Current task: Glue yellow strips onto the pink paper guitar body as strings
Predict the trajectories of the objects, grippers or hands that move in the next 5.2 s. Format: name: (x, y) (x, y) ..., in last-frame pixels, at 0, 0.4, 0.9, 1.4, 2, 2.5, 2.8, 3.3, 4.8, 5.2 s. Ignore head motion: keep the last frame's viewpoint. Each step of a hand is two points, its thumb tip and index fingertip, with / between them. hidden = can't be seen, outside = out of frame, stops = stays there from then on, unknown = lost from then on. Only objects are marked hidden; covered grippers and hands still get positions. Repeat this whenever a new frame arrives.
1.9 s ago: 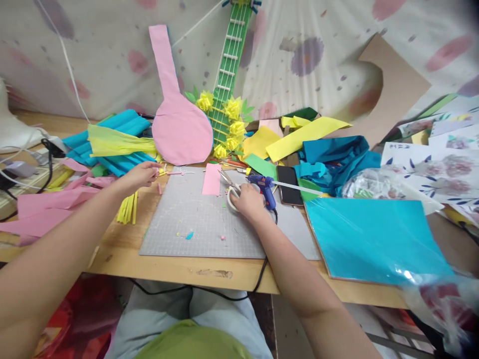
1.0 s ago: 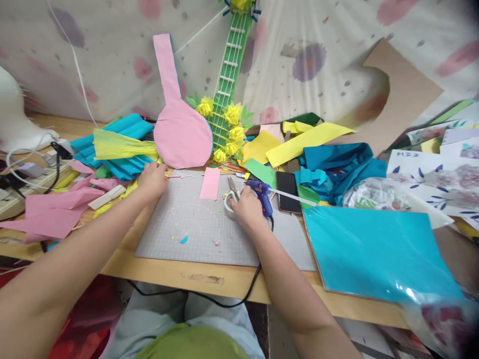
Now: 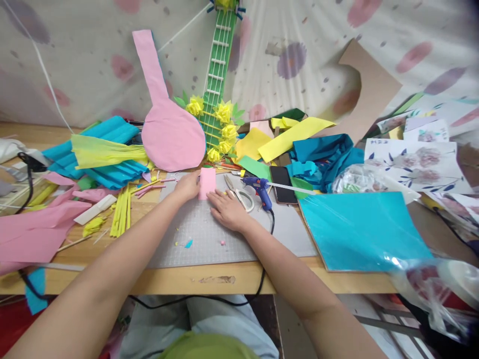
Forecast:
pink paper rectangle: (207, 182) (207, 182) (207, 182) (207, 182) (207, 182) (207, 182) (207, 182) (205, 196) (198, 191) (194, 187)
short wooden stick: hidden (204, 175) (192, 184) (220, 199) (220, 199) (225, 197) (233, 202) (228, 192) (216, 198) (214, 198)
left hand: (200, 181)/(203, 172) (200, 179)/(201, 176) (192, 189)/(193, 189) (204, 204)/(206, 205) (203, 208)/(205, 211) (201, 197)/(202, 192) (214, 206)/(216, 205) (208, 202)/(198, 186) (208, 197)/(209, 188) (207, 196)/(206, 186)
right hand: (213, 207)/(208, 195) (221, 200)/(218, 199) (220, 198)/(217, 194) (224, 186)/(228, 185) (221, 188)/(226, 189) (227, 184)/(229, 189) (232, 183)/(233, 185) (227, 185)/(225, 188) (221, 188)/(228, 188) (220, 189)/(225, 191)

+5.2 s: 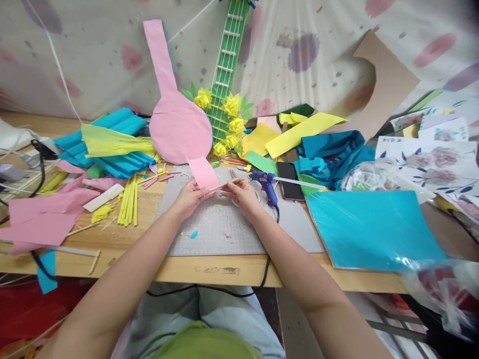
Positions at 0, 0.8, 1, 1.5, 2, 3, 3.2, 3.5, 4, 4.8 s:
pink paper rectangle: (204, 174) (176, 166) (154, 158) (178, 168) (183, 170) (197, 179) (198, 179) (199, 179) (196, 172) (199, 177)
short wooden stick: (223, 185) (203, 172) stops
long wooden skewer: hidden hidden hidden hidden (212, 150) (232, 176) (226, 177) (222, 183) stops
left hand: (213, 188)/(212, 179) (186, 176)/(185, 175) (172, 171)/(171, 167) (185, 175)/(183, 168) (189, 178)/(188, 172) (202, 194)/(204, 176) (202, 196)/(207, 181) (199, 193)/(206, 181) (201, 188)/(207, 181) (199, 188)/(207, 182)
right hand: (226, 181)/(231, 184) (225, 195)/(223, 196) (227, 189)/(224, 189) (228, 160)/(228, 160) (207, 150)/(203, 148) (250, 165)/(244, 163) (246, 164)/(244, 168) (237, 173)/(238, 176) (222, 177)/(225, 178) (222, 177)/(225, 180)

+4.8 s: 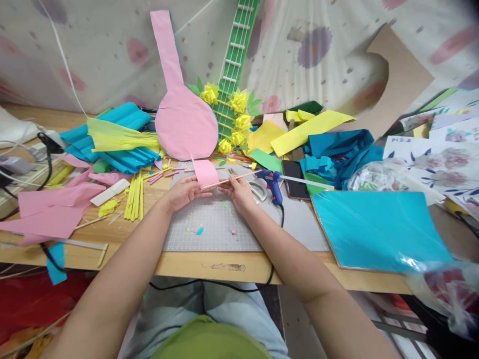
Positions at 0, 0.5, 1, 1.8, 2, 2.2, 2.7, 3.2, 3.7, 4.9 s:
white-handled scissors: (253, 186) (253, 186) (253, 186) (242, 184) (240, 180) (236, 177) (220, 183) (223, 187) (224, 182) (224, 181)
pink paper rectangle: (206, 174) (205, 175) (201, 173) (192, 168) (188, 165) (190, 165) (204, 174) (205, 168) stops
long wooden skewer: (229, 179) (230, 179) (223, 176) (217, 158) (213, 150) (215, 150) (217, 193) stops
small pink-wrapped stick: hidden hidden hidden hidden hidden hidden hidden (179, 170) (181, 168) (203, 178)
left hand: (205, 184)/(213, 178) (208, 188)/(214, 178) (204, 186)/(208, 177) (195, 180)/(200, 170) (193, 177)/(196, 166) (193, 178)/(197, 166) (209, 186)/(209, 182) (196, 177)/(193, 174) (178, 170)/(176, 171) (208, 177)/(204, 177)
right hand: (228, 174)/(231, 177) (227, 174)/(230, 178) (219, 182)/(222, 185) (244, 191)/(248, 188) (240, 189)/(246, 184) (231, 186)/(241, 180) (223, 191)/(225, 183) (225, 191)/(229, 185) (228, 189)/(230, 183) (222, 187)/(230, 185)

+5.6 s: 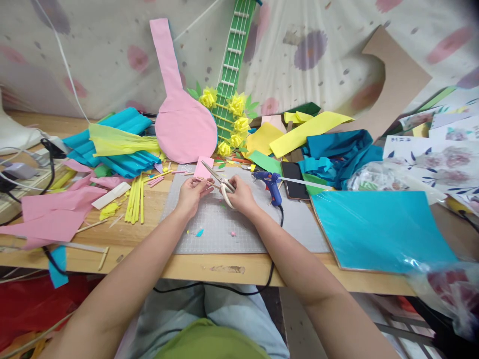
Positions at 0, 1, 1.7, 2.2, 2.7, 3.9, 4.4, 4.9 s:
white-handled scissors: (222, 183) (228, 173) (220, 188) stops
long wooden skewer: (215, 192) (218, 193) (223, 156) stops
left hand: (208, 180)/(203, 181) (205, 184)/(205, 184) (212, 184)/(207, 186) (213, 185)/(207, 186) (211, 186)/(212, 185) (211, 187)/(214, 188) stops
right hand: (220, 191)/(228, 187) (232, 181)/(236, 177) (214, 197)/(224, 194) (214, 198)/(225, 196) (221, 196)/(226, 196) stops

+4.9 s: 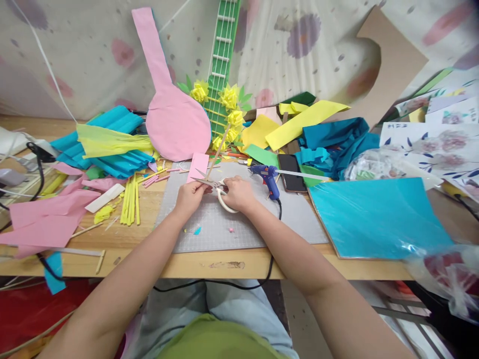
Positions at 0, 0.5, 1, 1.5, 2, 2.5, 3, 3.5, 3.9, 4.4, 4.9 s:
left hand: (207, 184)/(211, 187) (206, 186)/(211, 191) (207, 185)/(211, 188) (207, 186)/(211, 193) (210, 186)/(212, 195) (206, 185)/(210, 192) (206, 186)/(208, 194) stops

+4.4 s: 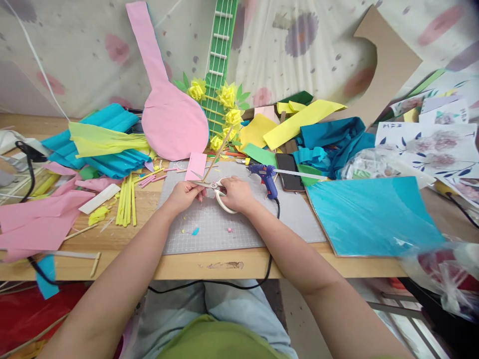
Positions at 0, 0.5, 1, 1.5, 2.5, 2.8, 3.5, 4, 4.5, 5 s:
white-handled scissors: (216, 186) (217, 188) (216, 186) (217, 187) (218, 186) (218, 186) (226, 191) (227, 196) stops
long wooden skewer: (219, 153) (219, 154) (219, 152) (220, 154) (223, 152) (219, 151) (221, 164) (230, 170) (231, 174) (233, 170)
left hand: (207, 187)/(205, 196) (205, 186)/(205, 196) (204, 185)/(204, 194) (205, 186)/(205, 196) (209, 186)/(210, 196) (209, 185)/(208, 194) (194, 180)/(197, 184) (199, 178)/(194, 185) (198, 179)/(192, 189) (195, 178)/(191, 174)
right hand: (217, 194)/(222, 191) (218, 193)/(223, 193) (215, 192)/(223, 187) (218, 192)/(222, 188) (217, 192)/(224, 189) (217, 191)/(224, 189) (220, 178)/(222, 171) (203, 177)/(212, 176) (202, 177)/(210, 178) (197, 178)/(207, 176)

